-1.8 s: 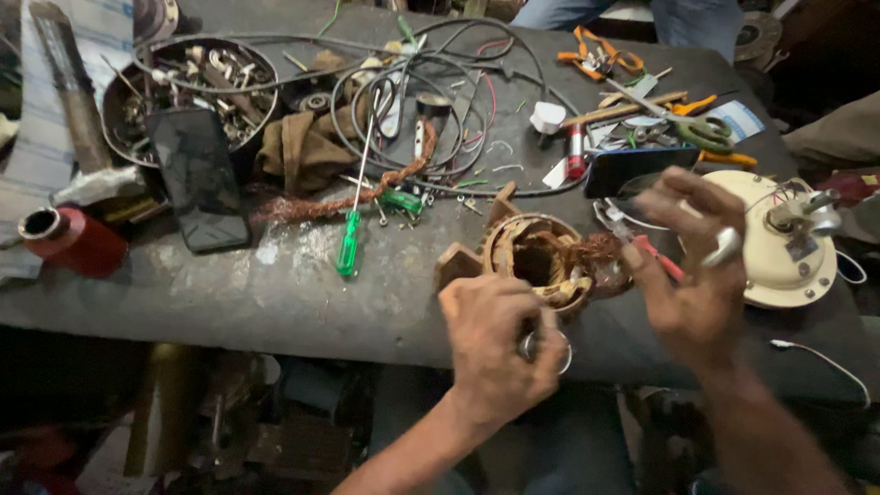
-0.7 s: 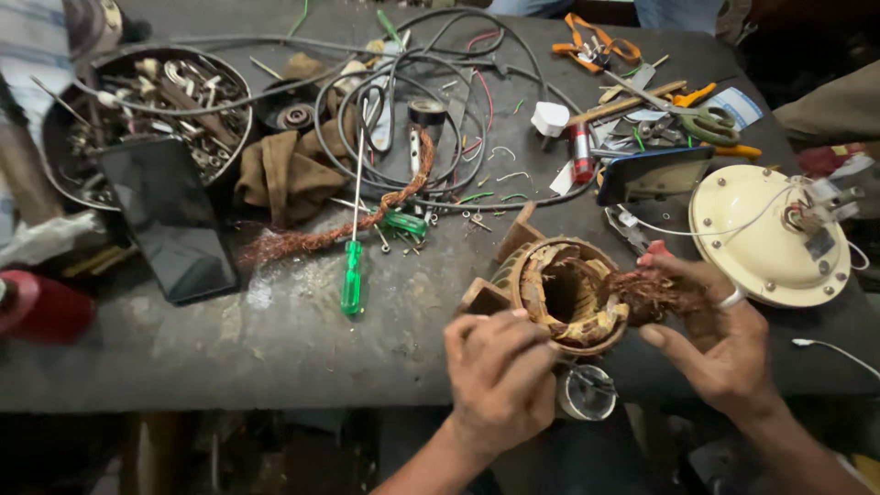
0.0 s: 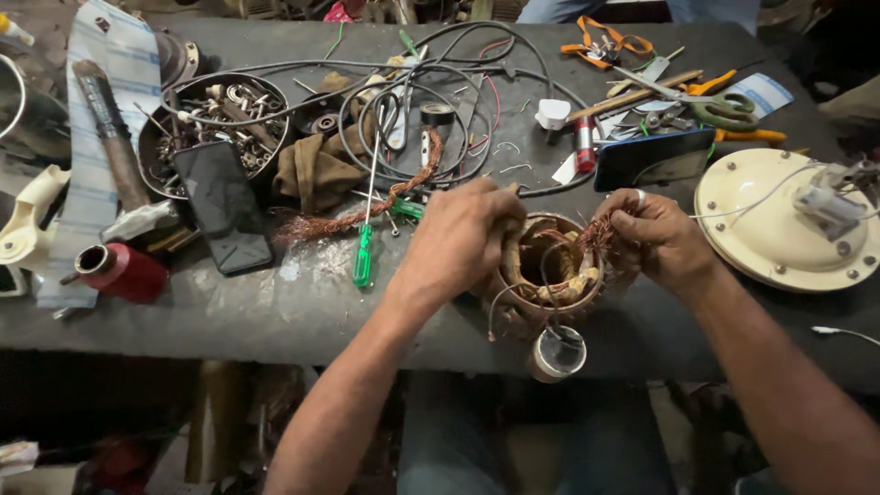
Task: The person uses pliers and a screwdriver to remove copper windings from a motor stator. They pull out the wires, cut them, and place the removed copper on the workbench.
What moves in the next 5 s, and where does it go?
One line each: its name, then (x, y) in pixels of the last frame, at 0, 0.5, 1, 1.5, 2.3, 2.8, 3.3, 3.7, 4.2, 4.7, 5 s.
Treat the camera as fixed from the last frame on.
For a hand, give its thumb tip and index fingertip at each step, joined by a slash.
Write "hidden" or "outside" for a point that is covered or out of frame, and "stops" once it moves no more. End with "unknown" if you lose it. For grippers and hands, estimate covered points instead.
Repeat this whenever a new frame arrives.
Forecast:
rusty motor stator: (546, 268) (561, 271) (561, 271) (567, 273) (576, 276) (564, 275) (555, 267) (538, 263) (529, 263) (509, 262) (505, 253)
copper wire bundle: (605, 237) (620, 253) (620, 253) (620, 253) (620, 253) (620, 253) (620, 253) (620, 253) (620, 253) (637, 253) (635, 266)
left hand: (509, 224)/(515, 218) (557, 320)/(555, 258) (453, 268)/(457, 250) (542, 258)/(529, 247) (548, 247)/(555, 238) (545, 255)/(540, 242) (530, 243)/(513, 225) (520, 249)/(505, 229) (507, 250)/(499, 229) (494, 255)/(481, 229) (491, 250)/(483, 223)
right hand: (619, 215)/(604, 223) (647, 267)/(674, 216) (653, 313)/(675, 298) (661, 318)/(676, 309) (661, 318)/(675, 307) (658, 316)/(669, 307) (655, 315)/(665, 311) (645, 318)/(663, 314) (661, 313)/(674, 299) (659, 273)/(660, 244) (683, 288)/(678, 260)

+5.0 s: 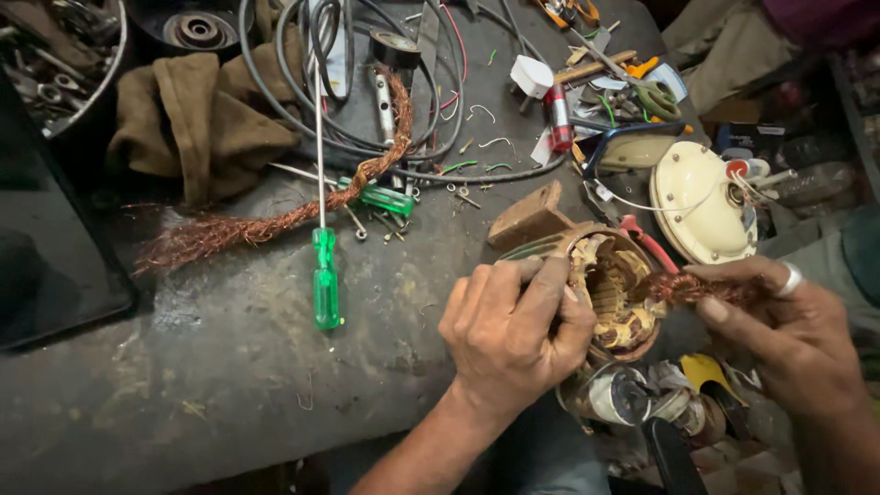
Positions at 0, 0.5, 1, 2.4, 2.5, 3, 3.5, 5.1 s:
rusty motor stator: (602, 296) (626, 309) (681, 341) (691, 328) (692, 330) (689, 320) (585, 284) hidden
copper wire bundle: (692, 289) (702, 295) (762, 328) (705, 423) (714, 451) (704, 415) (601, 351) (577, 336)
red-handled pliers: (638, 234) (638, 234) (638, 234) (819, 444) (811, 427) (727, 386) (651, 316) (636, 317)
left hand: (559, 283)/(560, 250) (573, 291)/(575, 272) (726, 435)/(696, 380) (698, 351)/(656, 296) (679, 381)/(669, 323) (638, 370)/(685, 299) (593, 237)/(543, 221) unknown
right hand: (704, 300)/(692, 269) (694, 297)/(678, 263) (658, 281)/(654, 259) (827, 478)/(780, 470) (818, 460)/(768, 454) (735, 438)/(674, 401) (686, 357)/(646, 308) (639, 366)/(626, 336)

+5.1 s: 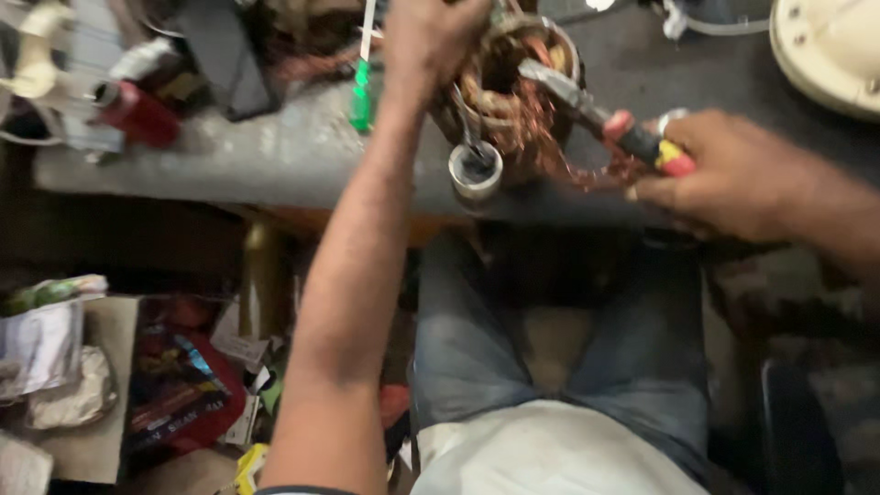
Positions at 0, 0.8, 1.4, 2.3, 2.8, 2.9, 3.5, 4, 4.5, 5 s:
rusty motor stator: hidden (498, 42) outside (525, 44) (501, 26) (502, 25) outside (506, 16) (504, 7) outside
copper wire bundle: (546, 148) (544, 203) (541, 140) (544, 164) (522, 168) (518, 156) (522, 134) (531, 115) (528, 94) (516, 157)
red-handled pliers: (619, 128) (603, 178) (586, 52) (590, 109) (561, 146) (555, 133) (576, 127) (603, 105) (591, 68) (557, 120)
right hand: (633, 195)/(642, 170) (651, 211)/(614, 193) (592, 52)/(587, 95) (619, 150)/(616, 105) (565, 172)/(579, 121) (559, 153)/(574, 106) (587, 166)/(622, 134) (644, 124)/(598, 130) (637, 75)/(575, 104) (581, 140)/(593, 153)

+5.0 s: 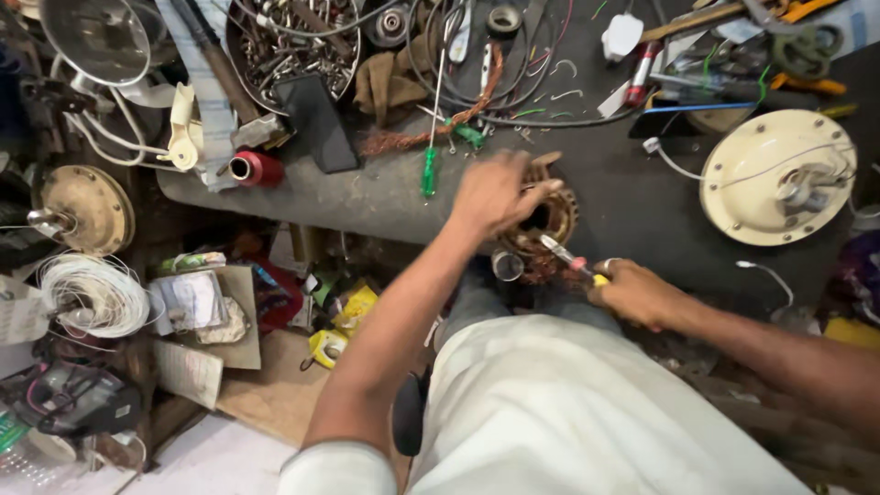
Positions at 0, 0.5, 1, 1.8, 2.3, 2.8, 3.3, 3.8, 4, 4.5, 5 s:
rusty motor stator: (539, 214) (529, 226) (529, 227) (530, 232) (536, 222) (537, 221) (536, 224) (531, 213) (529, 218) (524, 239) (546, 216)
copper wire bundle: (546, 268) (529, 290) (560, 278) (569, 288) (554, 263) (581, 269) (574, 282) (584, 254) (594, 240) (605, 240) (616, 240)
red-handled pliers: (576, 264) (542, 294) (579, 274) (581, 277) (598, 266) (585, 276) (557, 293) (578, 264) (583, 253) (581, 265) (620, 263)
left hand: (555, 188)/(524, 163) (547, 189)/(532, 185) (531, 173)/(510, 182) (527, 179)/(506, 186) (534, 174)/(513, 179) (536, 172)/(514, 182) (529, 193)/(508, 198) (512, 169)/(494, 178) (509, 175)/(486, 184) (486, 206)/(499, 191) (530, 172)/(509, 179)
right hand: (588, 296)/(594, 289) (543, 332)/(550, 298) (595, 313)/(599, 286) (568, 281)/(590, 266) (628, 281)/(599, 283) (599, 310)/(591, 301) (547, 325)/(562, 288) (587, 300)/(592, 275) (598, 283)/(595, 267) (577, 261)/(574, 263) (624, 306)/(626, 282)

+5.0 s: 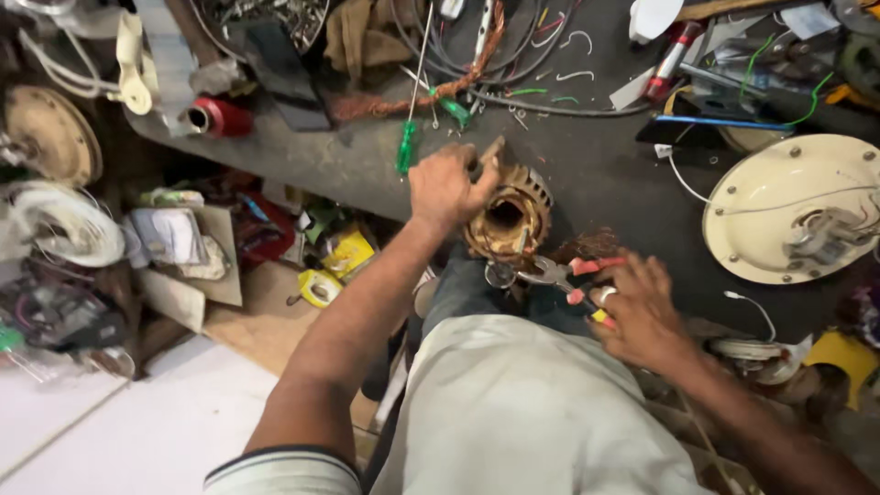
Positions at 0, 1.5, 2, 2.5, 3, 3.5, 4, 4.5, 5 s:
rusty motor stator: (507, 214) (512, 228) (497, 238) (497, 238) (497, 238) (487, 253) (506, 251) (507, 243) (500, 249)
copper wire bundle: (580, 252) (592, 256) (565, 283) (565, 283) (565, 283) (565, 283) (586, 256) (573, 228) (521, 273)
red-handled pliers: (577, 281) (555, 279) (669, 271) (652, 223) stops
yellowish insulation strip: hidden hidden (503, 269) (437, 311) hidden hidden hidden hidden hidden
left hand: (490, 165)/(468, 169) (493, 189)/(474, 180) (503, 291)/(499, 265) (440, 325)/(420, 317) (475, 336)/(458, 324) (513, 284)/(489, 275) (517, 272)/(511, 250) (521, 241)/(525, 230) (510, 244)/(512, 231)
right hand: (578, 326)/(583, 300) (551, 301)/(555, 280) (635, 303)/(662, 296) (566, 282)/(593, 269) (609, 421)/(619, 396) (587, 269)/(597, 241) (612, 288)/(597, 286) (652, 192)/(626, 208) (568, 254)/(571, 244)

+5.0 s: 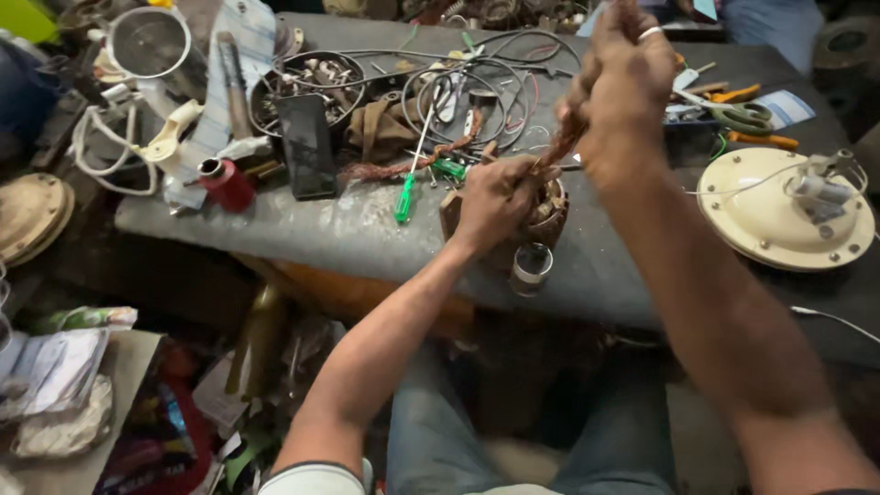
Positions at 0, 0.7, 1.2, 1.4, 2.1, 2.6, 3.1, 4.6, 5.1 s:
rusty motor stator: (529, 216) (518, 235) (515, 250) (520, 243) (518, 215) (539, 221) (520, 225) stops
copper wire bundle: (567, 135) (614, 186) (620, 176) (610, 161) (645, 187) (574, 129) (581, 122) (590, 103) (607, 112)
red-handled pliers: (667, 241) (667, 241) (667, 241) (667, 241) (667, 241) (667, 241) (667, 251) (592, 220) (591, 233)
left hand: (543, 178)/(544, 169) (561, 190)/(553, 184) (593, 201)/(597, 182) (589, 185)/(585, 183) (595, 174)/(593, 178) (584, 149)/(583, 154) (571, 152)/(541, 164) (568, 147)/(552, 155) (561, 152)/(558, 141)
right hand: (612, 17)/(611, 34) (666, 187)/(620, 180) (568, 193)/(563, 188) (572, 191)/(564, 191) (568, 187)/(567, 186) (584, 196)/(585, 185) (675, 286)/(679, 278) (611, 270)/(589, 216) (611, 276)/(590, 244)

